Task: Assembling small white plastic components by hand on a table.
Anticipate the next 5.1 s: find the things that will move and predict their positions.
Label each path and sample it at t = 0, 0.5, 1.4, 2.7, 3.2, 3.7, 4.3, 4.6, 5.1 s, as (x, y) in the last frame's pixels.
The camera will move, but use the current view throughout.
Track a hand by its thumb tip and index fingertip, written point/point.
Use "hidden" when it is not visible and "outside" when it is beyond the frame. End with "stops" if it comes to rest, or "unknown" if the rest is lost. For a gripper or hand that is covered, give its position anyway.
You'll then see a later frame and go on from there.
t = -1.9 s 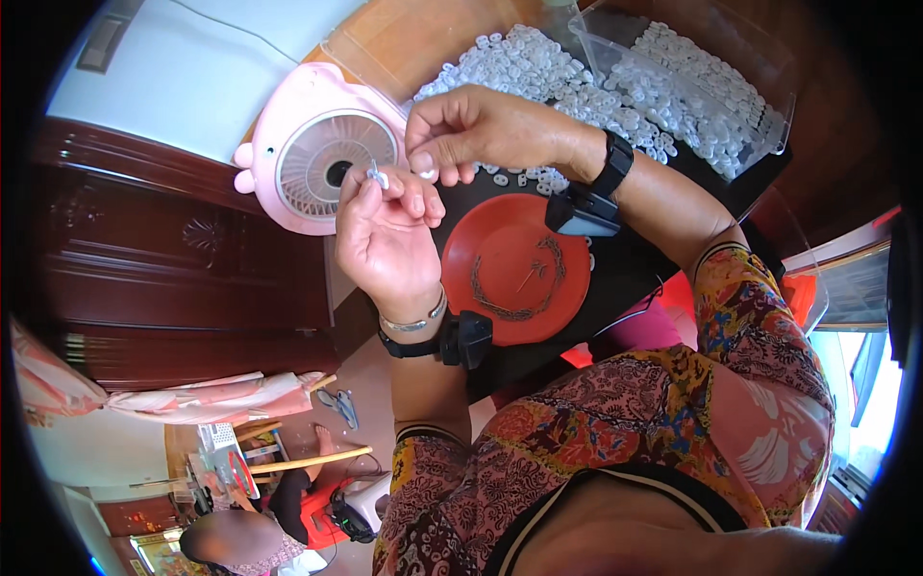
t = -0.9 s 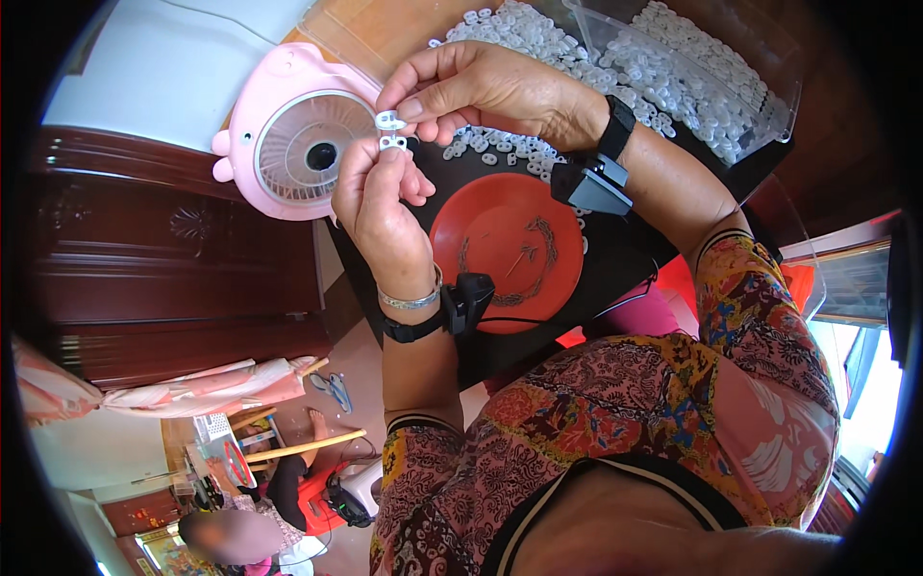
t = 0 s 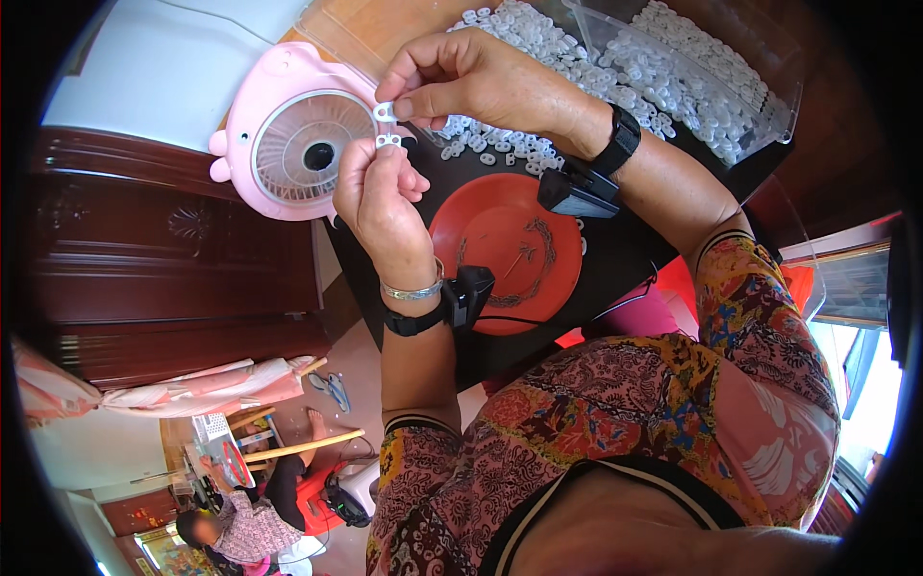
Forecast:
white plastic cord-lock insert with spring: (388, 141) (394, 138) (408, 140) (392, 140) (391, 137) (395, 138) (390, 144) (399, 143) hidden
white oval plastic shell: (387, 112) (385, 124) (396, 129) (386, 133) (389, 131) (397, 134) (396, 141) (407, 138) hidden
left hand: (385, 143)/(400, 156) (390, 141)/(404, 153) (402, 139)/(419, 156) (376, 139)/(402, 148) (377, 138)/(402, 152) (380, 138)/(405, 149) (373, 148)/(399, 173) (374, 148)/(403, 175) (357, 151)/(387, 186)
right hand: (397, 112)/(382, 108) (397, 123)/(382, 117) (407, 131)/(390, 126) (408, 155)/(385, 136) (405, 148)/(391, 132) (410, 159)/(383, 132) (405, 170)/(382, 139) (413, 169)/(391, 140) (399, 174)/(401, 152)

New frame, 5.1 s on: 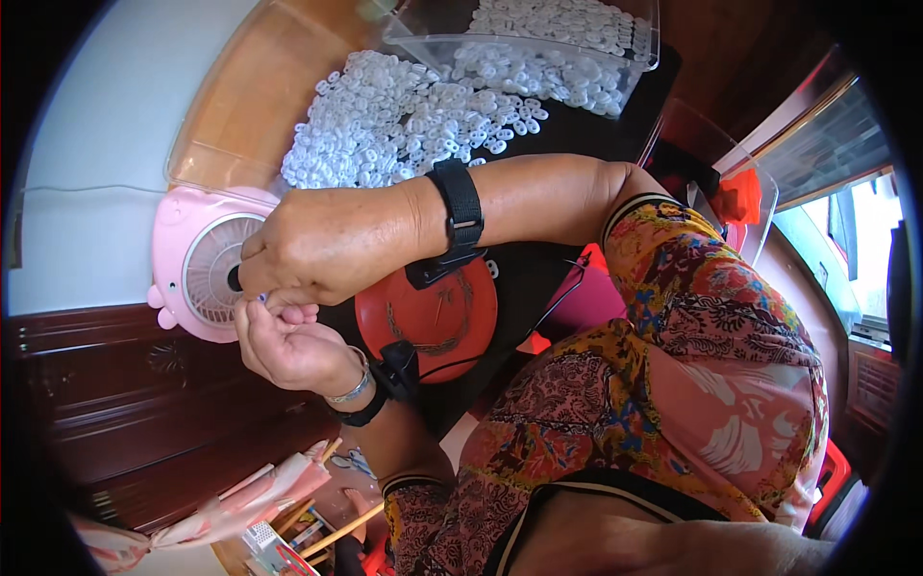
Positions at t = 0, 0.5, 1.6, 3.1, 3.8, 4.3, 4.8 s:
white plastic cord-lock insert: hidden hidden hidden (360, 312) (344, 323) (353, 314) (371, 304)
left hand: (243, 304)/(283, 319) (249, 311)/(283, 312) (464, 343)/(464, 344) (360, 316)/(373, 317) (341, 326)/(356, 323) (351, 316)/(366, 318) (368, 306)/(384, 308)
right hand: (283, 310)/(276, 290) (288, 94)/(271, 77) (418, 159)/(417, 150) (412, 259)/(409, 250) (401, 253)/(396, 244) (382, 267)/(378, 263) (391, 269)/(393, 261)

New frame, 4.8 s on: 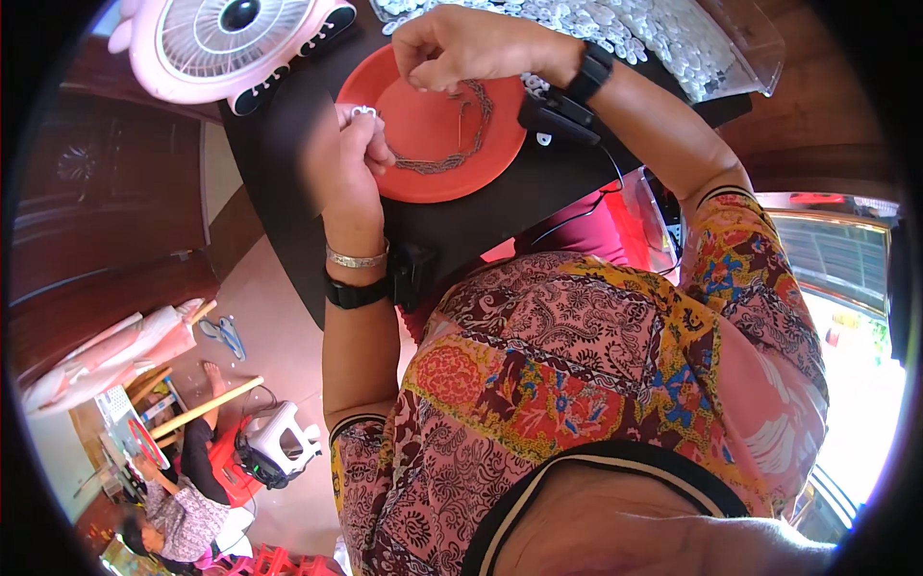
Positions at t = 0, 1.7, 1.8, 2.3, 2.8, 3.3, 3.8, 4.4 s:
white plastic cord-lock insert: (363, 112) (436, 115) (438, 117) (435, 119) (389, 114) (383, 111) (404, 112) (400, 113)
small metal spring: hidden (446, 103) (447, 106) (418, 104) (391, 103) (385, 99) (405, 101) (400, 101)
white oval plastic shell: hidden hidden hidden hidden hidden hidden (449, 87) (431, 98)
left hand: (358, 113)/(377, 126) (436, 119)/(447, 130) (441, 121)/(448, 131) (442, 121)/(445, 146) (390, 117)/(403, 130) (379, 114)/(394, 125) (397, 117)/(417, 130) (391, 118)/(414, 129)
right hand: (414, 84)/(418, 79) (456, 86)/(444, 98) (453, 92)/(441, 103) (445, 104)/(443, 113) (524, 36)/(518, 26) (540, 41)/(554, 43) (460, 95)/(437, 78) (437, 107)/(421, 97)

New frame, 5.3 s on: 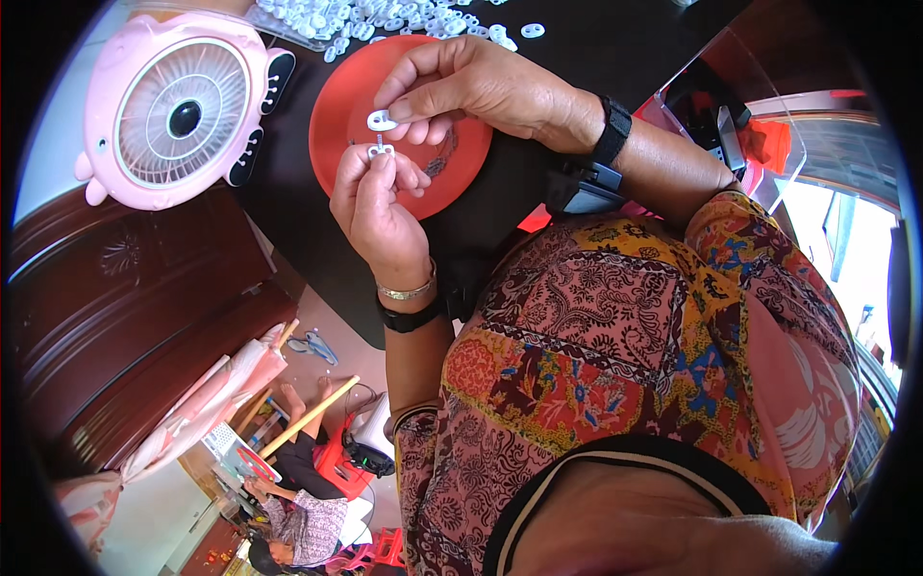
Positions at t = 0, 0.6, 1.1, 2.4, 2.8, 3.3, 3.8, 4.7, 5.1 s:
white oval plastic shell: (382, 121) (380, 121) (380, 127) (387, 142) (388, 145) (389, 151) (392, 157) hidden hidden
left hand: (377, 156)/(395, 161) (381, 151)/(396, 164) (384, 151)/(400, 158) (373, 148)/(400, 143) (365, 155)/(392, 144) (368, 160)/(389, 154) (361, 165)/(390, 172) (365, 168)/(393, 171) (360, 164)/(389, 163)
right hand: (394, 110)/(380, 109) (396, 119)/(381, 114) (394, 122)/(380, 118) (407, 167)/(382, 137) (404, 165)/(379, 143) (409, 181)/(374, 151) (405, 186)/(389, 156) (418, 60)/(401, 38) outside

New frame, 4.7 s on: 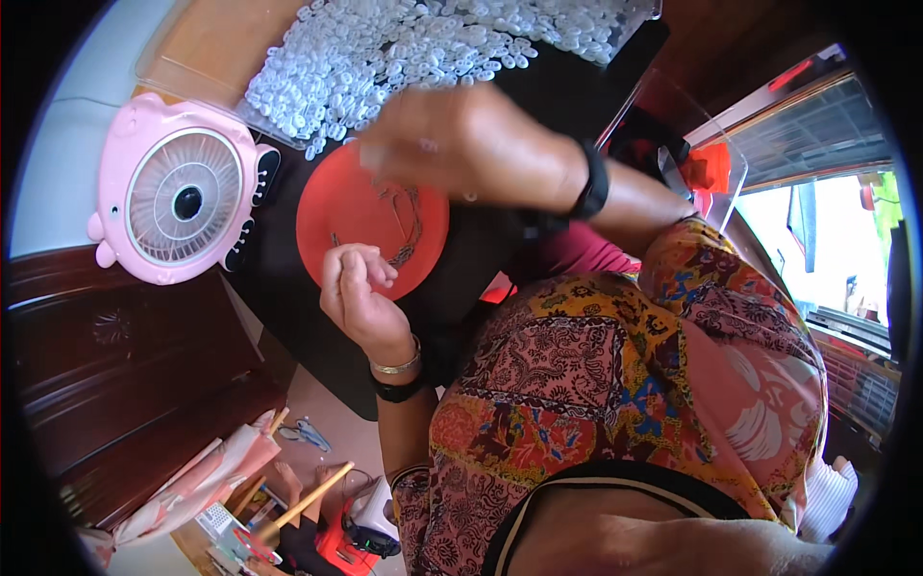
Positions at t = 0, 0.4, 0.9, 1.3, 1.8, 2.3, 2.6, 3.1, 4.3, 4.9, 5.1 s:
white plastic cord-lock insert: hidden hidden hidden (382, 179) (358, 240) (346, 242) (339, 243) (329, 244) (347, 246) stops
small metal spring: hidden hidden hidden hidden hidden hidden hidden (368, 207) (342, 228) (346, 236) (348, 238)
left hand: (350, 254)/(373, 256) (346, 250)/(370, 249) (350, 245)/(374, 246) (349, 241)/(376, 240) (335, 238)/(356, 233) (321, 244)/(337, 240) (302, 256)/(312, 250) (314, 248)/(330, 245) (339, 248)/(355, 251) (343, 245)/(360, 250) (346, 246)/(362, 251)
right hand: (389, 160)/(375, 142) outside (426, 102)/(429, 98) (383, 176)/(381, 170) (371, 242)/(357, 234) (357, 231)/(346, 223) (411, 235)/(406, 226) (367, 196)/(357, 194) (349, 224)/(334, 222) (346, 229)/(336, 224) (346, 232)/(338, 227)

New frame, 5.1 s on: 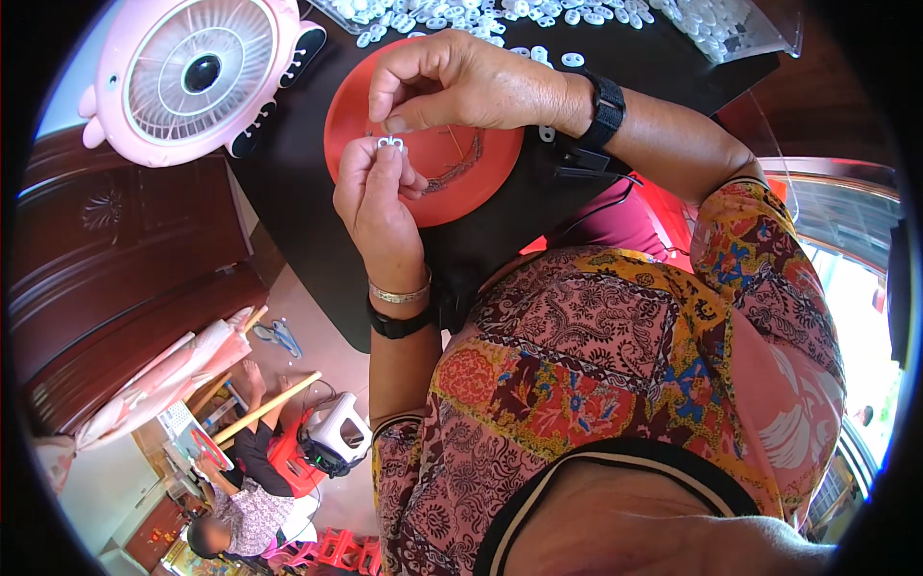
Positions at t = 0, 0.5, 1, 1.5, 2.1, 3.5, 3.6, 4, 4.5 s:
white plastic cord-lock insert: (391, 144) (393, 144) (371, 144) (382, 141) (377, 150) (384, 149) stops
small metal spring: (391, 135) (379, 134) (368, 133) (381, 129) (373, 138) (384, 139) (384, 140) stops
white oval plastic shell: hidden hidden hidden hidden (402, 58) (390, 123) stops
right hand: (390, 127)/(381, 121) (391, 135)/(387, 132) outside outside (411, 50)/(394, 49) (394, 117)/(382, 115) stops

